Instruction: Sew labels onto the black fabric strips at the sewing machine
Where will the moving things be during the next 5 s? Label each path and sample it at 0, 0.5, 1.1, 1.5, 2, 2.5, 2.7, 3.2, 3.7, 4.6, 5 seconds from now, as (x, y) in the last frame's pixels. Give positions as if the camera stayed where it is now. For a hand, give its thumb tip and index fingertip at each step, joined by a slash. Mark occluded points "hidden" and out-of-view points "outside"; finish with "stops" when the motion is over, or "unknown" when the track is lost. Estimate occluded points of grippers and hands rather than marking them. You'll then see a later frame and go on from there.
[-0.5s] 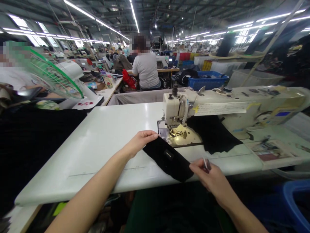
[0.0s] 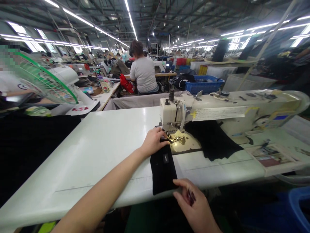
black fabric strip with label: (163, 168) (164, 168) (165, 164) (164, 164) (165, 164) (165, 162) (165, 154) (165, 156) (163, 144) (160, 131) (158, 128)
left hand: (168, 142)/(166, 139) (165, 145)/(168, 144) (166, 142)/(168, 141) (165, 142)/(168, 140) (165, 142)/(168, 140) (164, 143)/(168, 140) (173, 173)/(177, 172) (170, 189)/(178, 179) (170, 172)/(175, 167) (168, 152)/(172, 150) (167, 147)/(170, 145)
right hand: (176, 189)/(173, 183) (184, 190)/(175, 186) (184, 184)/(177, 182) (183, 184)/(177, 183) (182, 184)/(176, 183) (185, 184)/(176, 182) (189, 189)/(176, 181) (188, 186)/(175, 178) (181, 171)/(174, 165) (181, 155)/(174, 152) (196, 164)/(186, 158)

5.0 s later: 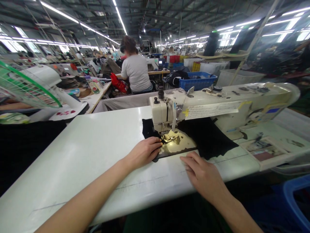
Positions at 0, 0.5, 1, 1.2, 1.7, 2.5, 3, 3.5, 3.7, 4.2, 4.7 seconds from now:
black fabric strip with label: (150, 130) (147, 127) (147, 126) (147, 125) (127, 127) (105, 133) stops
black fabric strip with label: hidden hidden hidden (208, 137) (208, 141) (178, 174) (162, 182) (159, 173) (159, 174) (159, 170) (159, 169)
left hand: (160, 149)/(164, 147) (159, 145)/(164, 142) (159, 144)/(163, 141) (159, 143)/(163, 139) (137, 144)/(139, 138) (182, 162)/(182, 156) (163, 148)/(160, 150) (161, 143)/(161, 142) (161, 144)/(161, 146) (161, 143)/(162, 144) (160, 143)/(162, 142)
right hand: (191, 166)/(181, 160) (203, 162)/(194, 157) (210, 148)/(215, 138) (214, 144)/(216, 139) (225, 144)/(219, 139) (190, 164)/(190, 149) (180, 195)/(179, 198) (175, 194)/(171, 188) (184, 197)/(169, 190) (184, 193)/(172, 188) (185, 192)/(173, 188)

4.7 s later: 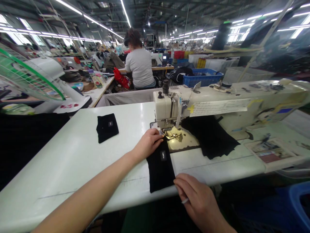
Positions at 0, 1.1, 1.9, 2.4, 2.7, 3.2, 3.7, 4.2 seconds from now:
black fabric strip with label: (160, 166) (159, 152) (158, 149) (158, 142) (156, 138) (155, 132) (151, 126) (150, 121)
left hand: (162, 140)/(164, 139) (169, 179)/(172, 177) (168, 183)/(175, 178) (167, 172)/(173, 168) (166, 166)/(172, 163) (164, 155)/(168, 153) (162, 146)/(167, 145) (161, 139)/(165, 139)
right hand: (186, 190)/(174, 185) (191, 192)/(173, 179) (184, 179)/(171, 174) (179, 167)/(169, 164) (178, 161)/(168, 159) (182, 154)/(173, 149) (216, 153)/(222, 140) (220, 150)/(221, 139)

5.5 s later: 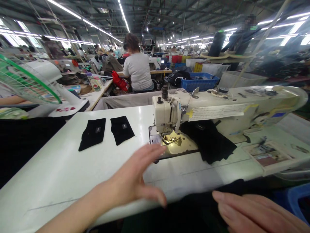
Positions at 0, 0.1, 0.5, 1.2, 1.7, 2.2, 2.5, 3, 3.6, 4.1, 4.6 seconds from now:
black fabric strip with label: (191, 196) (187, 208) (164, 187) (160, 178) (160, 173) (159, 169) (159, 169) (159, 169) (160, 168) (157, 157) (156, 147)
left hand: (161, 194)/(164, 150) (190, 220)/(195, 178) (161, 156)/(163, 146) (163, 144)/(162, 146) (161, 146)/(163, 146) (161, 144)/(164, 143) (161, 144)/(163, 143) (161, 144)/(163, 142) (162, 152)/(165, 150) (164, 194)/(172, 184) (165, 179)/(169, 171)

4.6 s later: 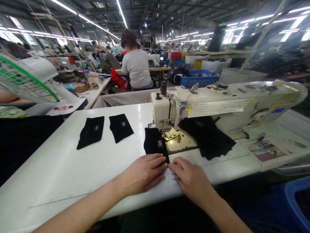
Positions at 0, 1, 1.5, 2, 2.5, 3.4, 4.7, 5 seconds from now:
black fabric strip with label: (155, 144) (150, 128) (148, 123) (148, 122) (137, 124) (127, 126) stops
black fabric strip with label: hidden hidden hidden (207, 135) (210, 137) (185, 165) (159, 170) (159, 167)
left hand: (164, 176)/(169, 168) (161, 150)/(164, 146) (160, 142)/(163, 139) (159, 140)/(163, 138) (144, 138)/(148, 135) (172, 156)/(169, 152) (161, 144)/(162, 145) (161, 142)/(162, 142)
right hand: (179, 173)/(169, 168) (176, 153)/(169, 150) (208, 142)/(200, 137) (212, 129)/(214, 128) (216, 125)/(225, 129) (211, 162)/(208, 159) (184, 194)/(173, 189) (180, 190)/(172, 188)

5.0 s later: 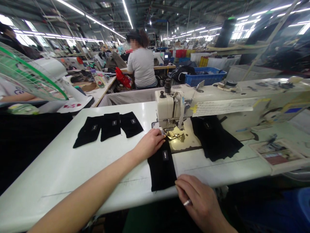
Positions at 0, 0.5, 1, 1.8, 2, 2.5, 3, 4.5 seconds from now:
black fabric strip with label: (162, 165) (162, 165) (161, 162) (160, 152) (160, 148) (158, 139) (156, 130) (151, 119)
left hand: (165, 140)/(166, 140) (164, 140)/(166, 138) (163, 138)/(165, 137) (168, 190)/(176, 183) (168, 184)/(175, 178) (166, 167)/(172, 164) (164, 154)/(169, 153) (160, 134)/(164, 134)
right hand: (183, 189)/(175, 187) (183, 188)/(175, 185) (181, 185)/(173, 184) (188, 189)/(173, 178) (186, 184)/(172, 174) (178, 165)/(171, 161) (174, 152)/(169, 149) (213, 130)/(217, 133)

